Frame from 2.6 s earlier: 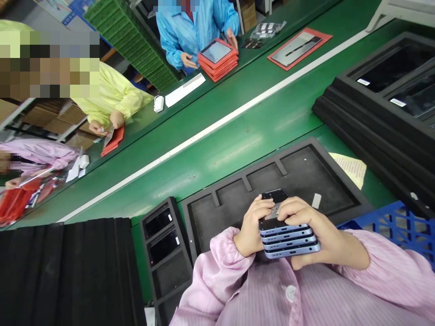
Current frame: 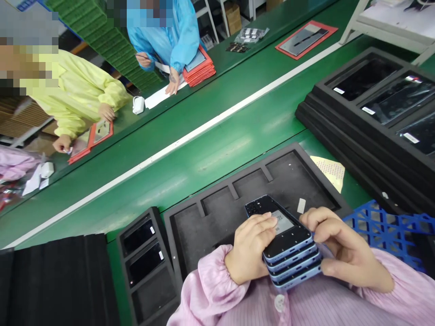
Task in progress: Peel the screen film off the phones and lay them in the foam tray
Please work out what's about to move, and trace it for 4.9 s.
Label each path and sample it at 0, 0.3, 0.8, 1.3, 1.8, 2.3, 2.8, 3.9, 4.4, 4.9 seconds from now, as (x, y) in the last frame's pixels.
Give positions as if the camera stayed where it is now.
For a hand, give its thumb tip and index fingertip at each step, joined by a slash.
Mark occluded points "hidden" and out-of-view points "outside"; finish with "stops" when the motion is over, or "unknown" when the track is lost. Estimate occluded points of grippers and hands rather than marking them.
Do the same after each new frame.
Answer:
blue smartphone: (298, 278) (280, 277) (283, 280) (283, 277) (281, 267) (282, 267) (273, 259) (271, 251) (268, 248) (278, 266)
blue smartphone: (292, 261) (276, 259) (278, 264) (279, 261) (276, 251) (276, 251) (270, 243) (266, 237) (263, 236) (274, 250)
blue smartphone: (278, 226) (269, 226) (271, 227) (271, 226) (269, 224) (268, 225) (263, 223) (265, 218) (263, 216) (268, 224)
blue smartphone: (295, 270) (278, 268) (281, 271) (281, 269) (278, 258) (279, 258) (271, 251) (268, 244) (266, 242) (276, 257)
left hand: (284, 254)/(281, 232) (269, 256)/(268, 233) (271, 256)/(271, 234) (272, 254)/(272, 232) (280, 261)/(270, 230) (282, 265)/(271, 231) (274, 260)/(264, 225) (268, 243)/(263, 219) (260, 232)/(261, 217) (277, 264)/(268, 230)
right hand: (320, 262)/(316, 245) (307, 271)/(302, 254) (312, 277)/(308, 270) (311, 268)/(302, 265) (304, 259)/(294, 251) (297, 264)/(311, 259) (289, 255)/(304, 250) (329, 170)/(329, 170) (329, 168)/(329, 168) unknown

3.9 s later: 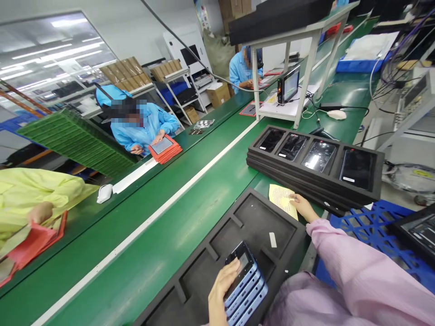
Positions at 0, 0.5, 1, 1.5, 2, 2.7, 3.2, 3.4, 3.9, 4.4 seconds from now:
blue smartphone: (253, 303) (252, 302) (252, 311) (251, 310) (250, 309) (251, 309) (253, 310) (253, 312) (255, 322) (256, 323)
blue smartphone: (245, 289) (244, 289) (246, 295) (245, 294) (244, 294) (246, 294) (246, 295) (246, 297) (249, 307) (250, 308)
blue smartphone: (240, 267) (239, 267) (236, 271) (234, 272) (233, 272) (234, 272) (235, 272) (234, 271) (239, 271) (239, 271)
blue smartphone: (249, 296) (248, 296) (249, 303) (248, 302) (247, 301) (248, 302) (249, 302) (249, 305) (252, 314) (253, 315)
left hand: (248, 295)/(238, 270) (239, 286)/(238, 268) (251, 310)/(238, 276) (254, 306)/(238, 278) (252, 308)/(237, 278) (255, 307)/(238, 278) (252, 305)/(239, 278) (253, 309)/(239, 277) (243, 300)/(239, 279) (243, 303)/(241, 279)

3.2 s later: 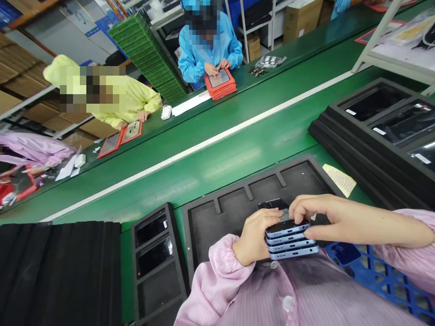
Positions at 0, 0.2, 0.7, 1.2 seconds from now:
blue smartphone: (294, 253) (294, 254) (295, 261) (297, 263)
blue smartphone: (290, 239) (290, 241) (290, 248) (291, 250)
blue smartphone: (292, 245) (292, 247) (292, 254) (294, 256)
left hand: (292, 248)/(284, 224) (291, 251)/(284, 223) (282, 240)/(283, 225) (281, 242)/(285, 225)
right hand: (308, 230)/(299, 229) (308, 231)/(299, 229) (310, 237)/(301, 236) (310, 241)/(305, 239)

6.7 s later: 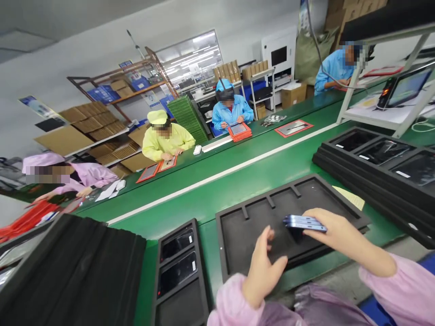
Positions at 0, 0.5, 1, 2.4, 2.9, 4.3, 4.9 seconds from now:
blue smartphone: (306, 227) (324, 229) (298, 211) (297, 205) (297, 207) (306, 209) (361, 229)
blue smartphone: (303, 223) (317, 228) (300, 213) (303, 209) (303, 211) (316, 209) (322, 224)
blue smartphone: (300, 218) (311, 218) (302, 210) (307, 207) (307, 209) (319, 207) hidden
left hand: (280, 262)/(270, 232) (303, 229)/(304, 220) (295, 206)/(303, 211) (292, 195)/(286, 188) (294, 198)/(286, 188) (322, 232)/(309, 223) (356, 245)/(347, 224)
right hand: (306, 226)/(302, 221) (328, 218)/(317, 217) (321, 209)/(308, 203) (294, 193)/(284, 189) (291, 194)/(286, 190) (295, 200)/(293, 180) (326, 186)/(311, 184)

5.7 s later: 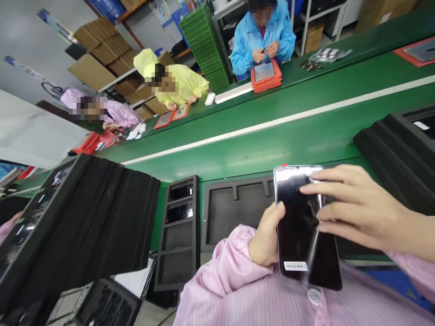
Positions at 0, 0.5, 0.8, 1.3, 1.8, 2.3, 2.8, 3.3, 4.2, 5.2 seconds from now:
blue smartphone: (307, 226) (300, 218) (342, 206) (339, 209) (328, 203) stops
blue smartphone: (277, 204) (272, 198) (299, 222) (308, 245) (302, 234) (300, 230) (304, 204) (290, 209) stops
blue smartphone: hidden (263, 189) (264, 191) (287, 193) (276, 189) (264, 201) (247, 212) (284, 231) (284, 226) (252, 215)
right hand: (316, 219)/(315, 222) (303, 199)/(315, 198) (352, 181)/(352, 183) (336, 184)/(326, 181) unknown

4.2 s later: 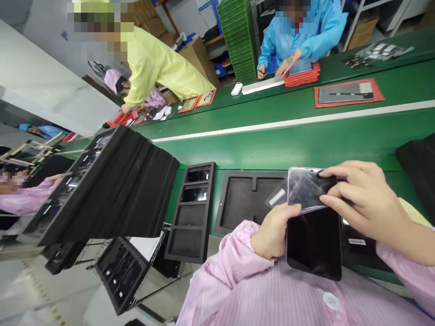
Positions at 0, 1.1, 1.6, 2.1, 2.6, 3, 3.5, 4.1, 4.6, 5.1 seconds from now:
blue smartphone: (314, 223) (270, 208) (270, 208) (270, 208) (270, 208) (270, 208) (270, 208) hidden hidden hidden
black-screen smartphone with label: (194, 194) (191, 193) (186, 190) (182, 186) (239, 202) (239, 199) (240, 203) hidden hidden hidden
black foam tray: outside outside outside outside outside outside outside (300, 215) (300, 208) (300, 208)
smartphone with white back label: outside outside outside outside outside outside outside (241, 194) (232, 200) (240, 199)
smartphone with white back label: hidden hidden hidden hidden hidden hidden hidden (354, 219) (365, 222) (354, 217)
left hand: (307, 205)/(314, 206) (191, 186)/(193, 187) unknown
right hand: (322, 195)/(329, 204) (289, 220)/(280, 197) (300, 215)/(301, 205) (319, 217)/(320, 198) (353, 259)/(335, 244) (375, 270)/(347, 258) outside (347, 214)/(348, 206) (390, 214)/(379, 203) (296, 207)/(294, 191)

